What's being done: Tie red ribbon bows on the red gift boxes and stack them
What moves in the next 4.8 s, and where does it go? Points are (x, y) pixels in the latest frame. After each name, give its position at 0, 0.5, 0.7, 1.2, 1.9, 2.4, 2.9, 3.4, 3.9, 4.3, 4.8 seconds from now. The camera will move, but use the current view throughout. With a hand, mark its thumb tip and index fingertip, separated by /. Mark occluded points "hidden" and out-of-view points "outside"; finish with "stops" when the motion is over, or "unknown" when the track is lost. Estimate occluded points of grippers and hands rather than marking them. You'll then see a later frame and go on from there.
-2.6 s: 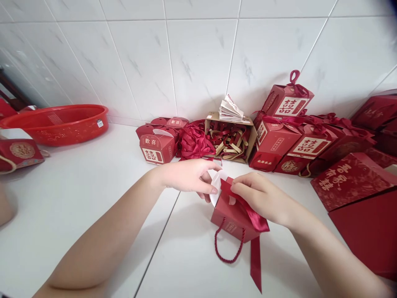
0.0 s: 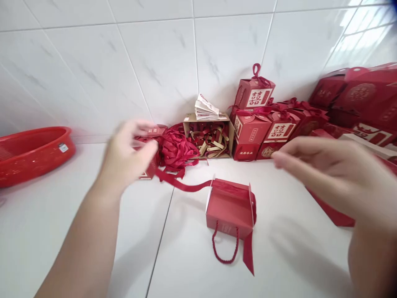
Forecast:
red gift box with red cord handle: (230, 207) (233, 209) (233, 208) (232, 216) (232, 219) (236, 218) (243, 221) (261, 243) (265, 240) (260, 234) (242, 232)
red satin ribbon: (208, 185) (232, 198) (238, 197) (235, 206) (234, 210) (233, 208) (244, 203) (267, 213) (277, 215) (270, 213) (257, 214)
left hand: (158, 143)/(159, 129) (223, 194)/(213, 193) (219, 194)/(203, 203) (212, 203)/(190, 210) (206, 209)/(189, 214) (188, 205)/(169, 214) (130, 164)/(131, 198) (172, 112)/(215, 119) (221, 87)/(238, 71) (227, 99)/(219, 66) (226, 106)/(182, 52)
right hand: (277, 163)/(283, 170) (236, 195)/(252, 199) (249, 196)/(263, 195) (257, 207)/(262, 202) (262, 215)/(261, 209) (277, 208)/(291, 222) (331, 170)/(337, 193) outside/(322, 130) (342, 131)/(323, 106) (345, 121)/(327, 101) (323, 124)/(333, 87)

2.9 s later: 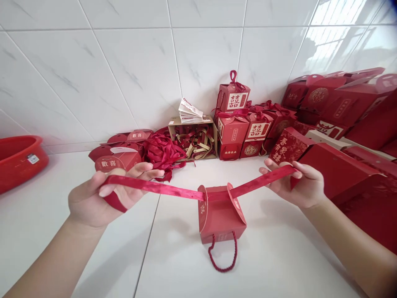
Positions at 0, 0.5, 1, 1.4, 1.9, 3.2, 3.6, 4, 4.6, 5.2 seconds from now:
red gift box with red cord handle: (221, 214) (225, 226) (229, 223) (228, 219) (214, 221) (216, 214) (216, 214) (216, 214) (216, 214) (221, 210)
red satin ribbon: (218, 195) (224, 197) (231, 197) (228, 197) (216, 199) (231, 143) (217, 165) (224, 163) (216, 195) (218, 197)
left hand: (104, 167)/(109, 202) (141, 116)/(182, 121) (180, 93)/(193, 80) (187, 103)/(180, 76) (186, 110)/(144, 65) (223, 148)/(202, 122) (206, 162)/(209, 148) (196, 165)/(193, 140) (171, 194)/(172, 190) (192, 191)/(188, 202)
right hand: (292, 161)/(299, 180) (317, 130)/(269, 126) (281, 127)/(265, 107) (281, 119)/(270, 104) (268, 122)/(274, 93) (230, 148)/(223, 159) (242, 167)/(221, 172) (264, 163)/(255, 159) (263, 183)/(260, 175) (244, 196)/(255, 196)

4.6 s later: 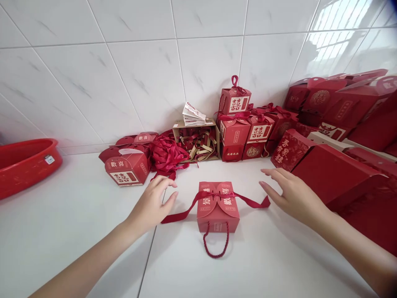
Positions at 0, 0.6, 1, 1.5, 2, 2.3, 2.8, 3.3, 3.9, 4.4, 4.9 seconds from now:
red gift box with red cord handle: (218, 207) (222, 207) (224, 214) (219, 207) (220, 222) (217, 214) (216, 216) (214, 211) (208, 195) (300, 36) (270, 77)
red satin ribbon: (218, 195) (220, 196) (222, 200) (220, 195) (224, 205) (216, 198) (213, 201) (212, 197) (207, 181) (326, 2) (277, 60)
left hand: (176, 193)/(176, 189) (195, 190)/(191, 201) (206, 204)/(206, 218) (207, 202)/(224, 193) (219, 208)/(227, 220) (201, 195)/(203, 199) (194, 196)/(196, 204) (193, 182)/(188, 192) (188, 184)/(188, 176) (194, 182)/(193, 178) (194, 183)/(193, 179)
right hand: (263, 183)/(262, 176) (245, 195)/(256, 195) (245, 190)/(246, 201) (218, 200)/(218, 205) (229, 218)/(237, 214) (237, 210)/(247, 207) (235, 205)/(241, 209) (237, 207)/(244, 211) (219, 216)/(219, 174) (288, 49)/(346, 28) unknown

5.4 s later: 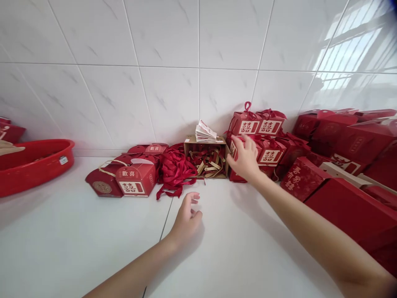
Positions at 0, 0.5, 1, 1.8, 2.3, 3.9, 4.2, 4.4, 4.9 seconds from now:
red gift box with double-happiness label: (136, 179) (135, 177) (130, 187) (176, 261) (176, 261) (176, 261) (176, 261) (176, 261) (200, 242)
left hand: (196, 211)/(198, 197) (147, 176)/(127, 165) (137, 179)/(112, 169) (190, 193)/(192, 182) (177, 193)/(175, 184) (177, 189)/(175, 187) (175, 234)/(182, 198) (170, 264)/(185, 213) (207, 224)/(214, 204)
right hand: (229, 155)/(232, 138) (195, 181)/(192, 169) (229, 182)/(233, 183) (199, 180)/(199, 175) (187, 196)/(183, 185) unknown

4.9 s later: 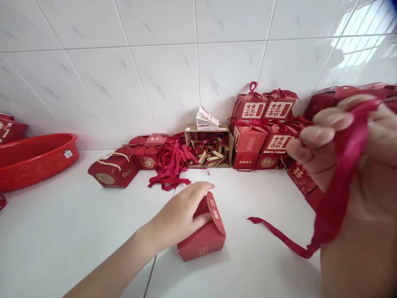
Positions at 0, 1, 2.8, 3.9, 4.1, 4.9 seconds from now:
red gift box with double-happiness label: (202, 229) (207, 233) (217, 227) (221, 235) stops
red satin ribbon: hidden (280, 242) (289, 263) (253, 244) (253, 244) (207, 202)
left hand: (208, 212)/(215, 193) (216, 218)/(220, 217) (201, 201)/(203, 194) (205, 208)/(207, 193) (205, 211)/(209, 193) (186, 183)/(185, 183)

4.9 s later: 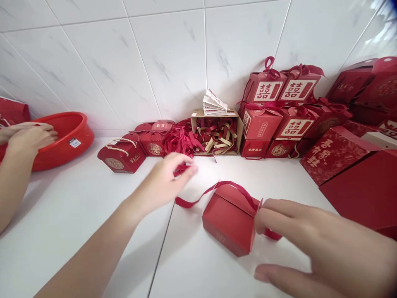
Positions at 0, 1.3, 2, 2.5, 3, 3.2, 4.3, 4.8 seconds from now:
red gift box with double-happiness label: (231, 219) (219, 194) (219, 194) (213, 187) (220, 179) (220, 178) (225, 177) (221, 179)
red satin ribbon: (214, 187) (222, 183) (228, 184) (221, 176) (219, 168) (219, 162) (238, 145) (236, 142)
left hand: (193, 167)/(191, 168) (215, 179)/(200, 182) (213, 179)/(206, 183) (198, 174)/(189, 185) (175, 172)/(165, 179) (167, 162)/(161, 169) (202, 97)/(197, 83) (210, 103)/(203, 81)
right hand: (255, 282)/(254, 243) (227, 181)/(239, 175) (238, 199)/(247, 197) (242, 182)/(248, 183) (253, 170)/(271, 174) (259, 156)/(273, 165) (254, 98)/(259, 72) (259, 100)/(273, 57)

